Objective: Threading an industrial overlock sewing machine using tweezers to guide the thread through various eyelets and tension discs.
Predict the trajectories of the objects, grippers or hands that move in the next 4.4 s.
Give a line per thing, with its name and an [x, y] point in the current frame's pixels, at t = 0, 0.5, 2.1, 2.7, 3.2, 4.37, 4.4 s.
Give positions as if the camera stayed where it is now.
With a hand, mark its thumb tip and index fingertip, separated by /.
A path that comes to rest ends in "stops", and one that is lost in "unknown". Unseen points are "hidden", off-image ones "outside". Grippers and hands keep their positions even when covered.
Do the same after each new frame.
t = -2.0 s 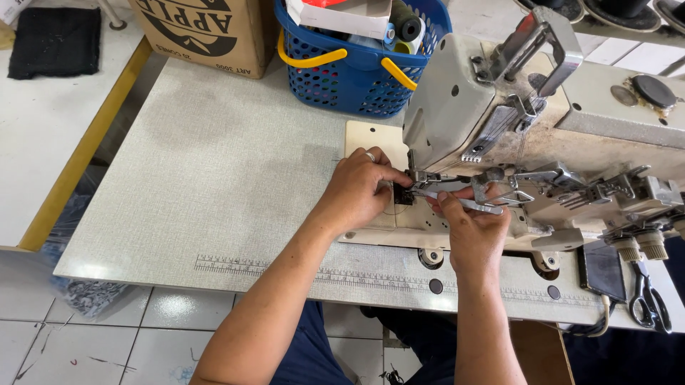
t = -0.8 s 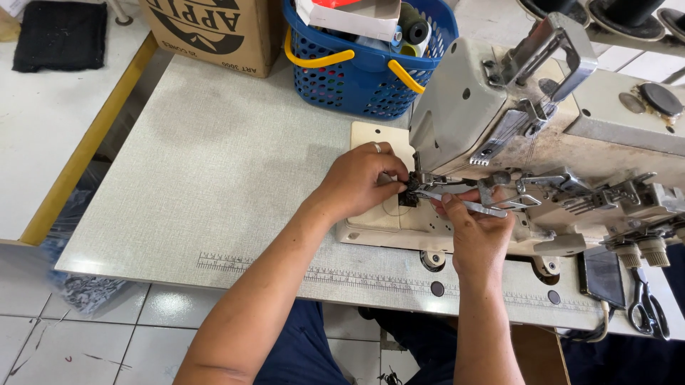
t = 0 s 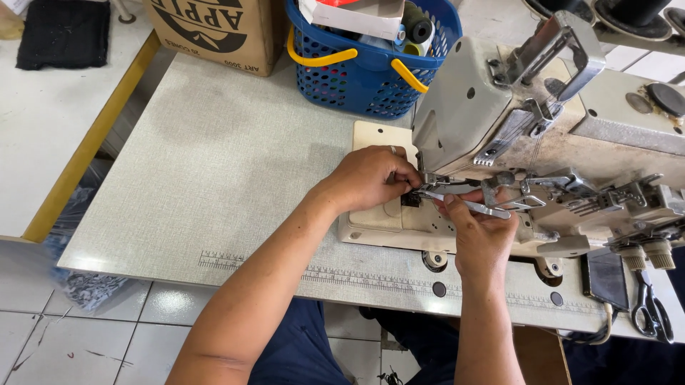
metal tweezers: [464, 204] [470, 205] hidden hidden hidden [437, 305] [435, 304]
black-handled scissors: [648, 302] [648, 302] hidden [443, 301] [649, 371] [655, 303] [655, 303]
thin dark thread: [405, 196] [392, 199] [424, 227] [418, 224] [419, 221] [419, 231] [416, 228]
left hand: [406, 189]/[417, 189] [404, 175]/[412, 171] [421, 243]/[423, 250] [423, 243]/[425, 246] [420, 242]/[421, 242] [409, 238]/[410, 247] [406, 235]/[407, 245]
right hand: [450, 195]/[462, 201] [455, 199]/[467, 201] [537, 361]/[539, 356] [416, 356]/[439, 342] outside [412, 302]/[424, 278] [407, 297]/[421, 275]

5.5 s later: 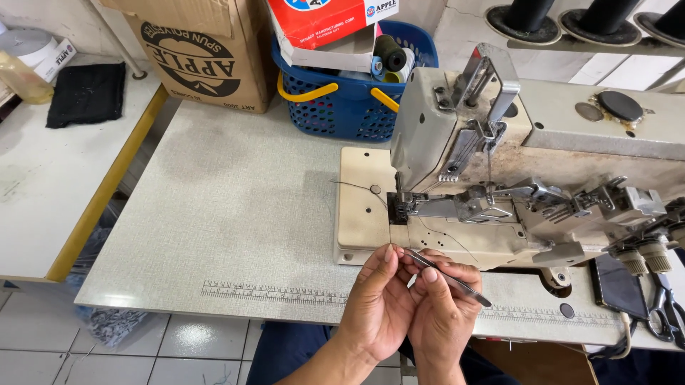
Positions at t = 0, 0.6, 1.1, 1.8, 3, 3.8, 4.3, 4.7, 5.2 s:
metal tweezers: [447, 278] [441, 272] [468, 251] [451, 218] stops
left hand: [393, 252]/[395, 255] [389, 251]/[391, 255] [373, 277]/[375, 255] [396, 251]/[387, 227] stops
right hand: [430, 273]/[443, 270] [423, 266]/[434, 265] [445, 242]/[453, 243] [420, 214]/[428, 213] stops

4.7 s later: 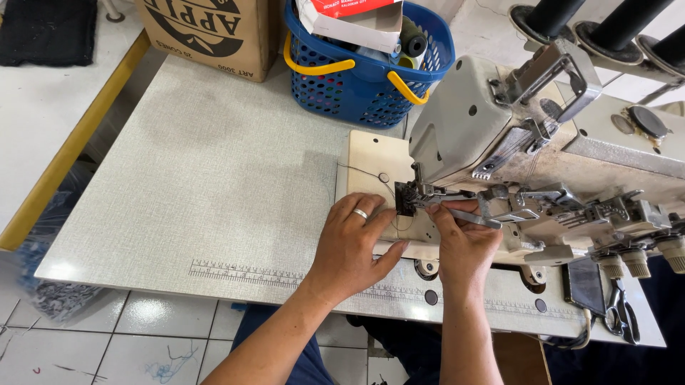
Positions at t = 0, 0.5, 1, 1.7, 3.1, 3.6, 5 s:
metal tweezers: [460, 214] [459, 213] [459, 215] [427, 288] [387, 201] [388, 203] [391, 207]
thin dark thread: [402, 227] [402, 227] [403, 225] hidden [413, 222] [414, 222] [419, 223]
left hand: [402, 242]/[394, 216] [401, 243]/[395, 216] [405, 254]/[401, 229] [423, 299]/[440, 265] [401, 204]/[399, 206] [400, 206]/[399, 209] [400, 209]/[393, 202]
right hand: [431, 205]/[440, 207] [432, 204]/[439, 206] [431, 205]/[441, 207] [444, 297]/[431, 284] [360, 280]/[372, 293] stops

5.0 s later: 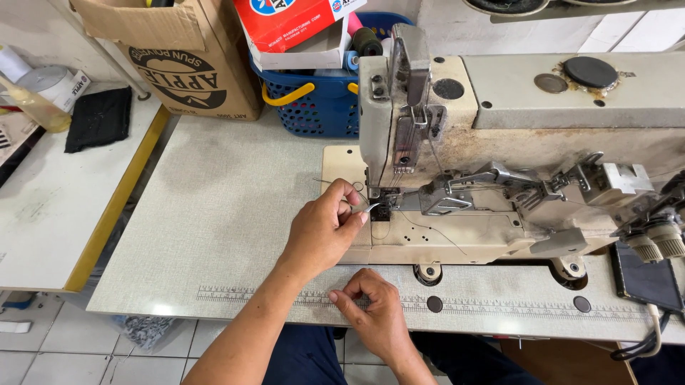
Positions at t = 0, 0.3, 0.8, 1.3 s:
metal tweezers: [353, 215] [351, 210] [290, 201] [312, 288]
thin dark thread: [378, 227] [376, 224] [335, 192] [331, 197]
left hand: [363, 216]/[354, 210] [357, 215]/[347, 211] [302, 200]/[296, 200] [310, 271]/[306, 262]
right hand: [332, 293]/[347, 304] [332, 293]/[348, 304] [330, 294]/[347, 306] [326, 311]/[329, 301]

